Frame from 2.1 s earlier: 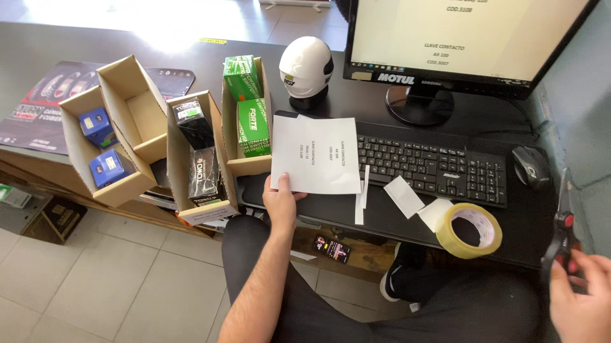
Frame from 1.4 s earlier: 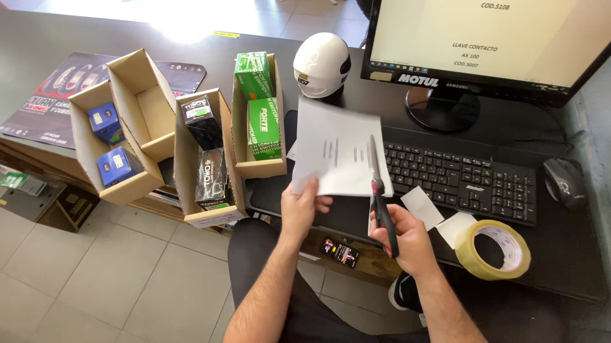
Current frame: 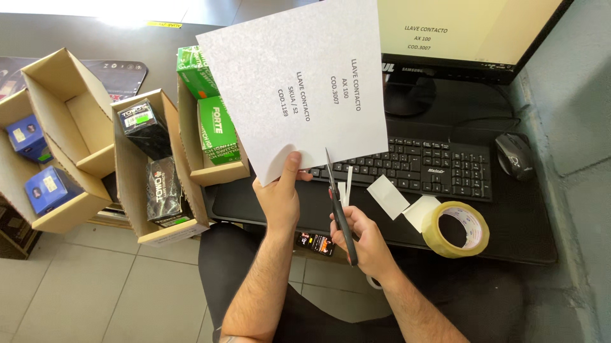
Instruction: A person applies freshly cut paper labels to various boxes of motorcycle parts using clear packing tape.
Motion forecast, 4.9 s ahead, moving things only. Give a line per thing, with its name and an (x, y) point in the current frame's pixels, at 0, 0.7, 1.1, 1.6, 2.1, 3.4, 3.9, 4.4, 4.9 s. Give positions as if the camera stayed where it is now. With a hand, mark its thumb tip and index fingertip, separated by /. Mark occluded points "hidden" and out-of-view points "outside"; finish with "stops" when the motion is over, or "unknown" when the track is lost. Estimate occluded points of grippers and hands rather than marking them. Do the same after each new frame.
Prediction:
black and red scissors: (338, 205) (342, 204) (340, 202) (338, 199) (343, 200) (352, 198) (356, 199) (360, 198) (364, 199)
paper label printed SKUA / S2: (294, 91) (300, 94) (301, 94) (297, 93) (309, 99) (331, 106) (340, 110) (347, 118) (350, 123)
left hand: (297, 156)/(297, 162) (299, 160)/(300, 166) (297, 162)/(301, 164) (296, 162)/(299, 165) (306, 164)/(307, 168) (324, 172)/(325, 179) (331, 176)/(331, 185) (337, 180)/(337, 189) (341, 184)/(341, 193)
right hand: (329, 235)/(331, 223) (332, 235)/(333, 222) (333, 234)/(332, 225) (332, 230)/(333, 225) (333, 228)/(336, 221) (341, 223)/(345, 218) (344, 218)/(349, 215) (347, 218)/(351, 215) (350, 216)/(354, 213)

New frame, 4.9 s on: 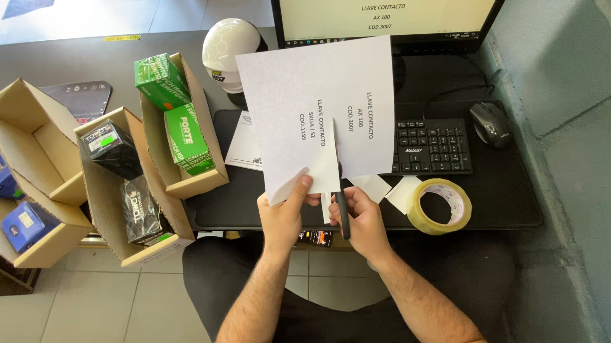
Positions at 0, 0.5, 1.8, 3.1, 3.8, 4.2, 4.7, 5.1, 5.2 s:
black and red scissors: (341, 191) (344, 191) (345, 194) (349, 196) (351, 194) (351, 191) (352, 188) (350, 166) (349, 154)
paper label printed SKUA / S2: (311, 117) (317, 122) (317, 128) (321, 147) (321, 156) (319, 160) (318, 166) (299, 157) (284, 154)
left hand: (311, 180)/(313, 189) (316, 183)/(318, 193) (317, 192)/(319, 200) (323, 203)/(322, 212) (327, 205)/(324, 213) (327, 209)/(323, 218) (326, 216)/(322, 227) (311, 206)/(311, 215) (303, 203)/(304, 212)
right hand: (329, 209)/(333, 206) (332, 206)/(336, 204) (333, 207)/(336, 205) (338, 199)/(338, 201) (340, 191)/(338, 196) (342, 190)/(340, 195) (344, 188)/(342, 195) (342, 191)/(340, 188) (347, 198)/(352, 178)

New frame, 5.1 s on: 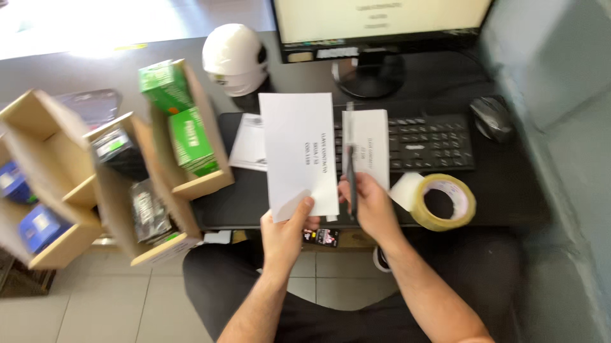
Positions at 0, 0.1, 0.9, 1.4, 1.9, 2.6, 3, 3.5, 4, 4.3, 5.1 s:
black and red scissors: (350, 164) (351, 151) (349, 187) (356, 191) stops
paper label printed SKUA / S2: (300, 155) (285, 153) (251, 157) (299, 178) (286, 186) (277, 249) (294, 265) (283, 276) (219, 259) (221, 257) (223, 272)
cardboard bin with green Forte boxes: (188, 131) (188, 131) (188, 131) (188, 131) (188, 131) (181, 134) (189, 175) (182, 199) stops
cardboard bin with black Tokio boxes: (141, 189) (141, 189) (141, 189) (141, 189) (123, 184) (118, 184) stops
left hand: (312, 202)/(312, 211) (304, 200)/(305, 209) (279, 209)/(285, 202) (290, 236)/(286, 224) (176, 239)/(178, 234) (219, 190)/(207, 176) (234, 232)/(227, 218) (200, 338)/(211, 269) (201, 277)/(191, 269) (202, 270)/(195, 266) (198, 285)/(196, 282)
right hand: (342, 188)/(341, 185) (348, 194)/(353, 175) (357, 205)/(359, 186) (327, 220)/(325, 216) (327, 230)/(328, 229) (324, 238)/(325, 235) (324, 247)/(325, 244) (319, 237)/(318, 232) (257, 248)/(257, 237) (253, 247)/(251, 239) (256, 260)/(251, 256)

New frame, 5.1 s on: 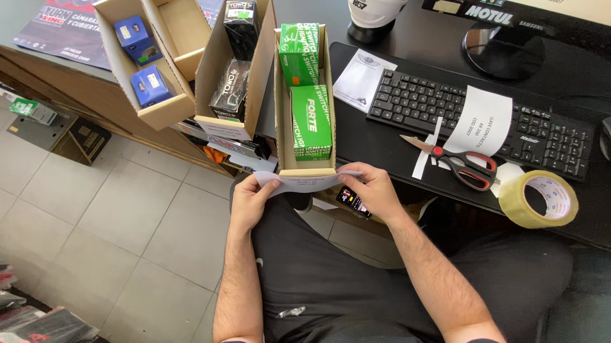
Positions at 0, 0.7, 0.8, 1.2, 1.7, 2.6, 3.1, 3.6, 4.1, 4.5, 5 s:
left hand: (280, 185)/(277, 182) (278, 178)/(277, 170) (278, 177)/(275, 167) (283, 177)/(281, 173) (291, 182)/(287, 177) (290, 179)/(287, 179) (288, 178)/(287, 176) (286, 176)/(288, 177) stops
right hand: (342, 182)/(339, 177) (342, 171)/(337, 168) (342, 171)/(338, 168) (343, 170)/(356, 156) (349, 168)/(354, 168) (335, 174)/(339, 172) (344, 170)/(343, 169) (347, 169)/(343, 170) (341, 178)/(344, 173) stops

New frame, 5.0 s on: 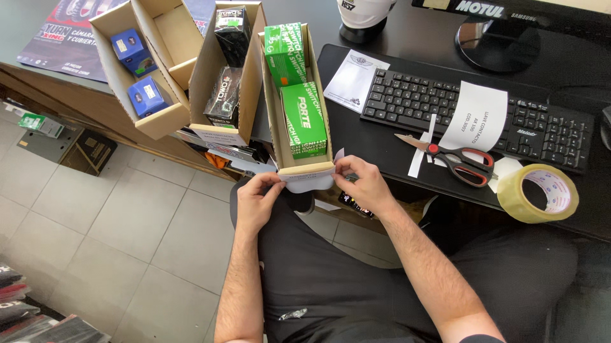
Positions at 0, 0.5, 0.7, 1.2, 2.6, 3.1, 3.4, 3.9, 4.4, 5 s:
black and red scissors: (447, 156) (447, 156) (447, 156) (447, 156) (447, 156) (447, 156) (448, 154) (451, 151) (449, 150) (528, 115)
paper label printed SKUA / S2: (307, 181) (307, 178) (308, 181) (316, 184) (456, 142) (485, 96) (459, 98) (455, 73) (440, 60) (381, 44)
left hand: (283, 188)/(280, 184) (287, 193)/(279, 184) (285, 198)/(275, 190) (310, 201)/(307, 190) (426, 158)/(422, 155) (425, 131)/(408, 148) (484, 136)/(473, 137) (452, 88)/(445, 104) (439, 85)/(439, 106) (398, 78)/(394, 80)
right hand: (334, 181)/(337, 175) (333, 179)/(337, 175) (334, 181)/(338, 177) (352, 189)/(361, 182) (494, 151)/(485, 130) (495, 135)/(491, 123) (482, 138)/(474, 132) (475, 166)/(480, 157) (469, 168)/(470, 154) (499, 159)/(488, 148)

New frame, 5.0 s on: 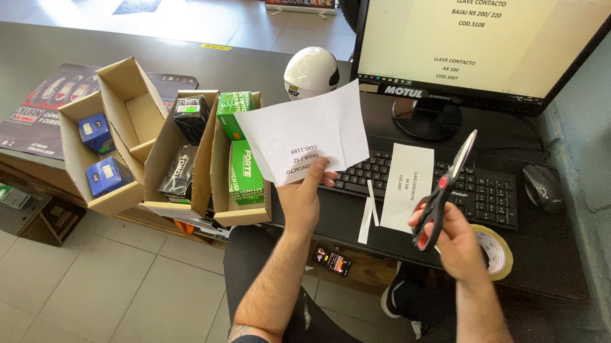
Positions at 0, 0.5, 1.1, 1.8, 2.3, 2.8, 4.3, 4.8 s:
black and red scissors: (444, 189) (383, 212) (359, 224) (357, 227) (360, 226) (365, 226) (370, 219) (371, 218)
paper label printed SKUA / S2: (305, 136) (299, 135) (293, 134) (302, 138) (309, 140) (324, 144) (332, 147) (335, 148)
left hand: (322, 164)/(322, 164) (315, 159)/(315, 160) (314, 163)/(315, 162) (324, 166)/(324, 168) (331, 169)/(332, 171) (344, 175)/(346, 183) (353, 181)/(351, 177) (356, 183)/(354, 181)
right hand: (426, 230)/(418, 218) (370, 245)/(369, 228) (355, 263)/(348, 242) (355, 264)/(350, 248) (356, 262)/(353, 247) (356, 257)/(355, 245) (355, 252)/(360, 244) (355, 248)/(361, 243)

